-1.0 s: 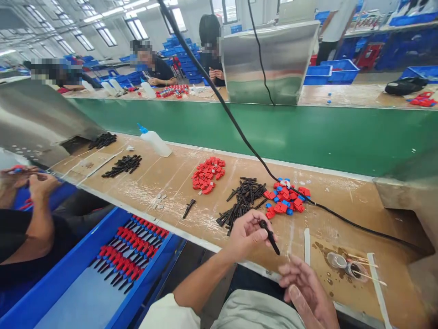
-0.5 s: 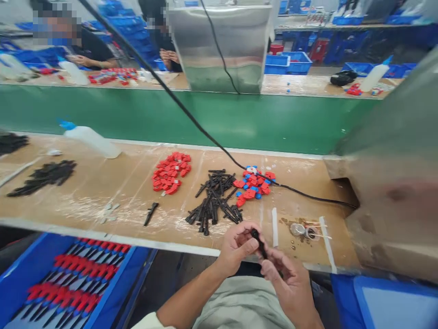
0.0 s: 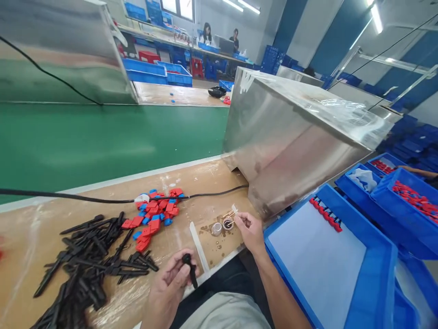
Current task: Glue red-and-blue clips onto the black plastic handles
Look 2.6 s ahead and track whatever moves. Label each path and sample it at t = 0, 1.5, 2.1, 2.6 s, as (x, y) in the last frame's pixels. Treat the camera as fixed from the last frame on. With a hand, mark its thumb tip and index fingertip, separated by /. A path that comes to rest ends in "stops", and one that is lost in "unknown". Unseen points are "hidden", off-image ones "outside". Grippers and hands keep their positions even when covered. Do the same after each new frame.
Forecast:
black plastic handle: (190, 271) (204, 251) (211, 248) (212, 249)
thin wooden glue swab: hidden (228, 218) (231, 215) (216, 233)
left hand: (188, 264)/(189, 254) (202, 243)/(207, 240) (210, 241)/(214, 237) (210, 244)/(215, 238)
right hand: (234, 214)/(231, 217) (238, 216)/(237, 217) (243, 213)/(244, 213) (234, 228)/(233, 227)

